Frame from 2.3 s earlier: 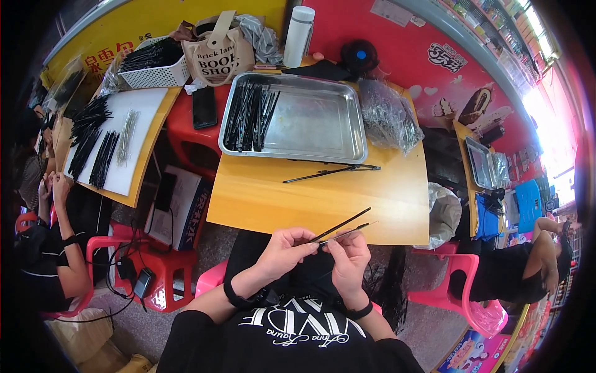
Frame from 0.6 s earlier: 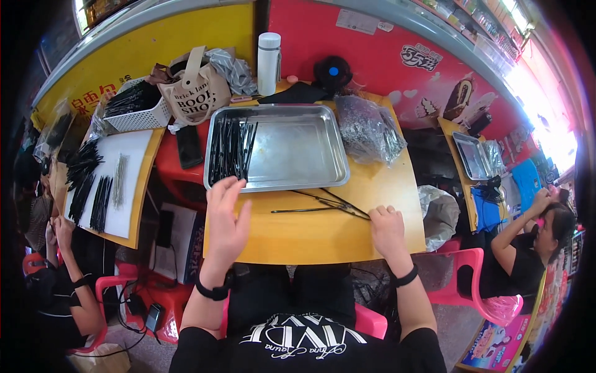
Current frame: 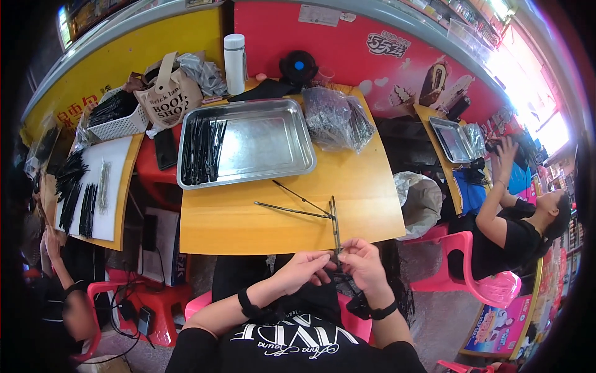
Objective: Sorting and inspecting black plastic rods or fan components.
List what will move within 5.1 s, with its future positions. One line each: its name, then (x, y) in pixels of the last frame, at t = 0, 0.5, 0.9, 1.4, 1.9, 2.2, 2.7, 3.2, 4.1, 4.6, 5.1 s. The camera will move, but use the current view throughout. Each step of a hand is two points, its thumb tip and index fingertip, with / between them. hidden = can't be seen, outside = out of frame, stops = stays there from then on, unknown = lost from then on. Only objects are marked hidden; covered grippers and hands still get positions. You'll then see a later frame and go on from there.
black hinged rod pair: (335, 233) (325, 231) (309, 224) (304, 222) (304, 232) (299, 232) (301, 229) (294, 228) (293, 229) (303, 229) (293, 220)
thin silver wire: hidden hidden hidden (358, 145) (359, 156) (358, 159) (359, 162) (370, 161) (388, 159) (357, 210) (314, 268)
left hand: (327, 258)/(335, 261) (325, 255)/(328, 260) (302, 262)/(301, 264) (298, 261)/(297, 262) (298, 266)/(297, 267) (295, 265)/(294, 266) (296, 263)/(296, 265) (291, 261)/(291, 263) (290, 261)/(290, 262) (299, 264)/(298, 265) (297, 251)/(299, 249)
right hand: (341, 255)/(342, 245) (357, 223)/(355, 219) (358, 136)/(357, 133) (370, 151)/(370, 144) (364, 169)/(368, 166) (360, 168)/(365, 165) (363, 171)/(368, 168) (379, 178)/(384, 176) (394, 174)/(397, 171) (355, 223)/(357, 224) (327, 276)/(330, 273)

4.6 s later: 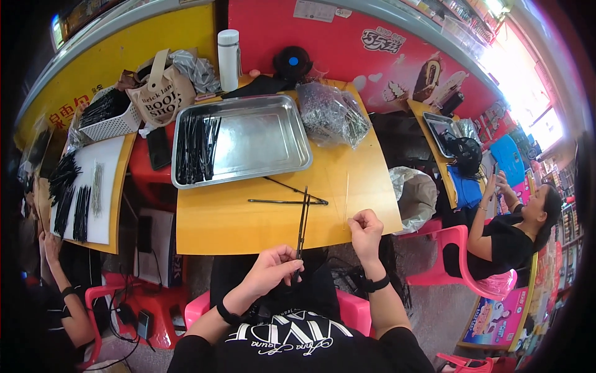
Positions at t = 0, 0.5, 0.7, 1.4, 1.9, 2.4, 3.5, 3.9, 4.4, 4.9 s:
black hinged rod pair: (303, 228) (294, 219) (301, 221) (295, 225) (292, 225) (292, 228) (309, 244) (302, 239) (299, 235) (290, 234)
thin silver wire: (355, 206) (313, 266) (316, 256) (324, 219) (305, 240) (303, 243) (311, 249) (307, 247) (309, 239) hidden
left hand: (298, 262)/(298, 263) (296, 249)/(298, 247) (297, 254)/(300, 251) (287, 264)/(285, 255) (286, 264)/(285, 253) (286, 267)/(284, 255) (288, 267)/(293, 261) (284, 258)/(291, 257) (282, 256)/(288, 253) (278, 252)/(284, 247)
right hand: (353, 219)/(355, 221) (327, 274)/(330, 270) (309, 275)/(311, 271) (309, 232)/(313, 228) (302, 240)/(304, 235) (299, 239)/(301, 237) (327, 226)/(323, 226) (330, 234)/(327, 233) (303, 244)/(307, 233) (289, 241)/(296, 229)

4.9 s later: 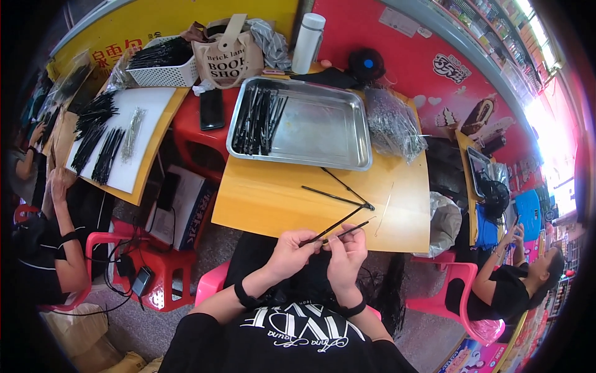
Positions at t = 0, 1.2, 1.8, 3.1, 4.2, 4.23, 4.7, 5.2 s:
black hinged rod pair: (342, 195) (327, 205) (336, 222) (326, 229) (332, 218) stops
thin silver wire: (385, 209) (385, 209) (385, 209) (385, 209) (357, 270) (358, 269) (359, 252) (359, 228)
left hand: (320, 244)/(326, 241) (256, 150)/(254, 131) (326, 250)/(333, 252) (325, 262)/(329, 258) (318, 252)/(328, 236) (318, 251)/(328, 235) (315, 257)/(328, 231) (315, 260)/(328, 234)
right hand: (334, 236)/(342, 226) (323, 251)/(337, 232) (336, 256)/(337, 255) (382, 252)/(391, 249) (373, 253)/(377, 247) (371, 251)/(375, 244) (335, 235)/(338, 231) (327, 248)/(328, 242)

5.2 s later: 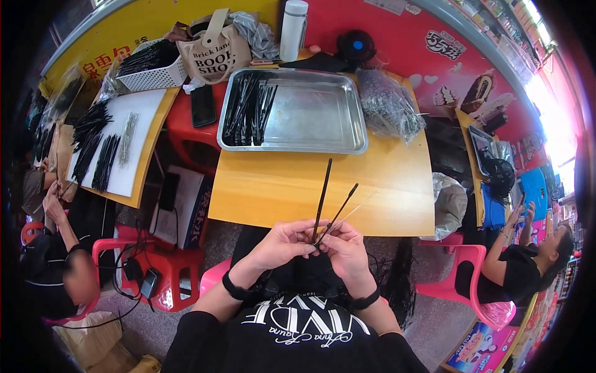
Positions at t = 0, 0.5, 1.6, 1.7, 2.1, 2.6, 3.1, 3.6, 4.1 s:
black hinged rod pair: (328, 208) (329, 212) (340, 229) (340, 228) (334, 228) (340, 232) (339, 232) (337, 226) (336, 222)
thin silver wire: (351, 213) (339, 222) hidden hidden (333, 243) (340, 240) (337, 238) hidden hidden
left hand: (313, 249)/(326, 221) (310, 250)/(323, 224) (297, 252)/(313, 239) (304, 251)/(317, 237) (314, 245)/(320, 240) (318, 250)/(319, 243) (315, 244)/(318, 237) (314, 241)/(314, 230) (316, 239)/(319, 227)
right hand: (326, 236)/(326, 229) (322, 236)/(324, 232) (378, 207)/(371, 208) (377, 210)/(369, 211) (375, 218)/(365, 218) (372, 225)/(363, 226) (368, 221)/(362, 221) (327, 236)/(335, 223) (329, 229)/(339, 216)

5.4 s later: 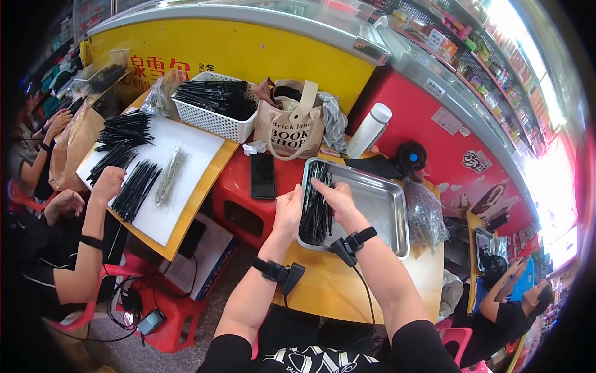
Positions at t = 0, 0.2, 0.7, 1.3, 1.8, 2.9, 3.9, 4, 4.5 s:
bundle of black rods: (317, 205) (314, 204) (319, 200) (372, 217) (398, 290) (379, 292) (388, 290) (393, 287) (388, 305)
left hand: (298, 186)/(311, 193) (298, 190)/(310, 194) (321, 199)/(305, 188) (379, 258)/(358, 217) (381, 320)/(387, 273) (379, 309)/(380, 270) (379, 310)/(385, 275) (380, 317)/(386, 282) (362, 335)/(366, 296)
right hand: (315, 180)/(317, 187) (300, 187)/(305, 189) (312, 190)/(308, 191) (367, 231)/(364, 220) (379, 291)/(391, 281) (356, 297)/(381, 277) (370, 295)/(381, 289) (374, 299)/(385, 291) (370, 315)/(380, 307)

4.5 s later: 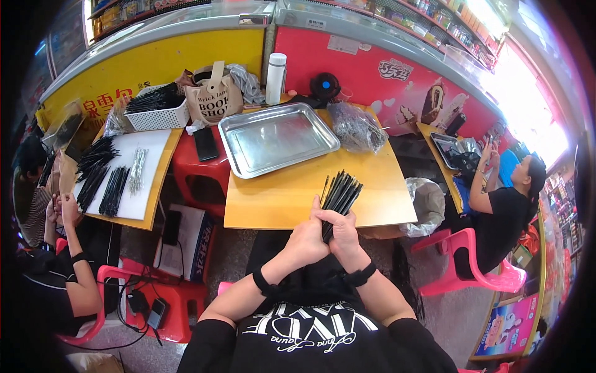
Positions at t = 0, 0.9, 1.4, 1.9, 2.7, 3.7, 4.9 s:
bundle of black rods: (337, 202) (350, 218) (397, 203) (445, 210) hidden hidden hidden
left hand: (328, 243)/(313, 201) (332, 261)/(326, 224) (391, 247)/(377, 202) (377, 209)/(384, 188) (374, 211)/(377, 190) (379, 209)/(381, 186) (375, 214)/(376, 192)
right hand: (319, 213)/(326, 202) (335, 219)/(340, 213) (390, 204)/(391, 193) (440, 208)/(442, 207) (387, 208)/(387, 210) (374, 214)/(376, 212) (370, 214)/(372, 210)

